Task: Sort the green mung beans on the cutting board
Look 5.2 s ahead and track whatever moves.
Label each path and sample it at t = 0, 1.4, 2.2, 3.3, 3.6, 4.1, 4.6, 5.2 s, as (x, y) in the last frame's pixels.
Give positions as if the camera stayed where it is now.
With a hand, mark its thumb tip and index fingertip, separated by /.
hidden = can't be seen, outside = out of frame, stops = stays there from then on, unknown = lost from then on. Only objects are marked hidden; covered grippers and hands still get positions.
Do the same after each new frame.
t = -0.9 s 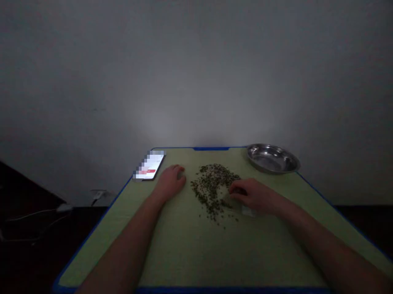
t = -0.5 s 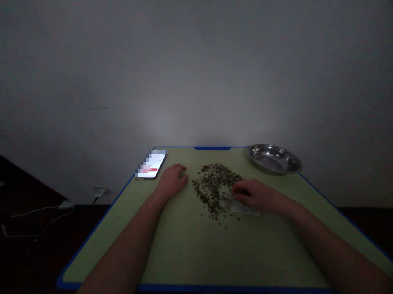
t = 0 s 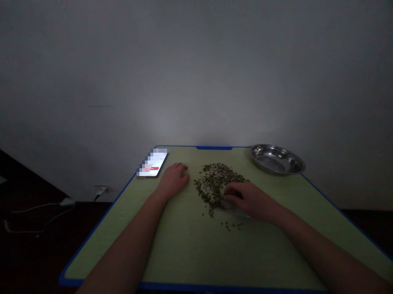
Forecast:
clear plastic scraper: (236, 209) (219, 207) (249, 229) (247, 217) (251, 218) (248, 218) (254, 209) (252, 208)
right hand: (227, 198)/(226, 200) (214, 198)/(209, 200) (250, 222)/(241, 227) (246, 209)/(238, 208) (250, 212)/(244, 212) (245, 211)/(238, 211) (252, 200)/(244, 198) (249, 198)/(242, 197)

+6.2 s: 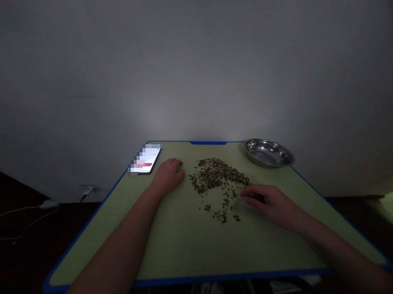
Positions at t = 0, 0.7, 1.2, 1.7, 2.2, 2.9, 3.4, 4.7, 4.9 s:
clear plastic scraper: (247, 206) (249, 209) (247, 211) (244, 207) (240, 202) (239, 211) (236, 214) (226, 206) (219, 209)
right hand: (246, 198)/(240, 199) (246, 199)/(241, 202) (246, 202)/(240, 203) (242, 199)/(236, 199) (235, 192)/(229, 193) (237, 202)/(230, 203) (234, 204)/(228, 206) (226, 197)/(220, 198) (217, 199)/(211, 199)

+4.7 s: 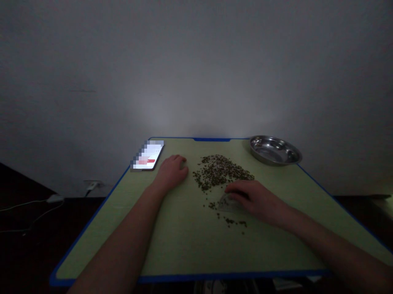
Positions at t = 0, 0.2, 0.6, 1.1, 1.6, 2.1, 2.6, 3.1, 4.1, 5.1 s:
clear plastic scraper: (231, 203) (223, 206) (229, 188) (232, 199) (225, 197) (217, 192) (207, 209) (220, 225) (240, 226) (237, 255)
right hand: (230, 194)/(224, 196) (221, 196)/(215, 196) (225, 182)/(220, 182) (231, 190)/(226, 193) (222, 187)/(217, 189) (213, 182)/(209, 184) (201, 199)/(197, 202) (213, 215)/(210, 219) (234, 211)/(233, 214) (228, 240)/(225, 241)

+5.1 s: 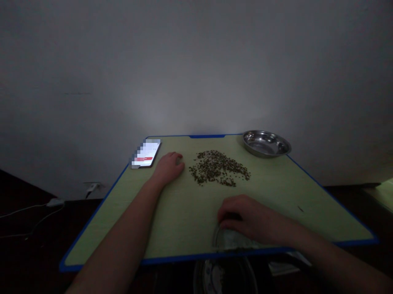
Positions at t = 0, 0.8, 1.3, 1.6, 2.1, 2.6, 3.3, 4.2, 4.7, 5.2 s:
clear plastic scraper: (230, 238) (231, 240) (230, 240) (231, 242) (246, 197) (252, 171) (214, 159) (231, 191) (261, 159) (260, 165)
right hand: (222, 226)/(219, 227) (223, 226)/(220, 229) (223, 226)/(220, 229) (223, 229)/(219, 232) (241, 181)/(241, 185) (248, 164)/(243, 159) (213, 152)/(209, 154) (233, 189)/(228, 192) (258, 154)/(253, 153) (259, 160)/(258, 163)

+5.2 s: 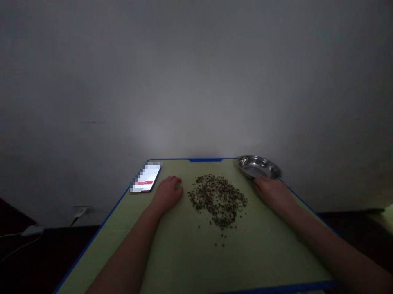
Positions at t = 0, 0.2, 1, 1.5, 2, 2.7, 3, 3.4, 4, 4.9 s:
clear plastic scraper: (259, 190) (255, 190) (239, 186) (253, 205) (248, 211) (234, 220) (247, 212) (257, 219) (248, 226) (226, 215)
right hand: (257, 185)/(256, 187) (254, 185)/(254, 188) (237, 180)/(235, 181) (252, 198)/(249, 200) (249, 207)/(241, 205) (236, 213)/(226, 212) (244, 205)/(234, 198) (254, 210)/(249, 215) (245, 218)/(240, 223) (222, 207)/(218, 210)

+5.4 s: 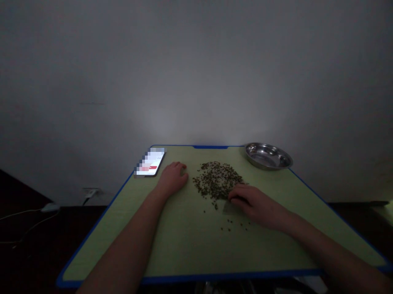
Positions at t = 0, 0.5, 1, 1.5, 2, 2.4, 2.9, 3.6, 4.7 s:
clear plastic scraper: (235, 208) (230, 204) (228, 201) (224, 201) (208, 207) (210, 221) (226, 228) (241, 224) (240, 258)
right hand: (233, 199)/(229, 204) (227, 196)/(224, 199) (224, 193)/(222, 196) (220, 192)/(217, 195) (205, 200)/(200, 201) (208, 210)/(203, 217) (222, 217)/(217, 222) (235, 214)/(232, 218) (229, 247)/(224, 248)

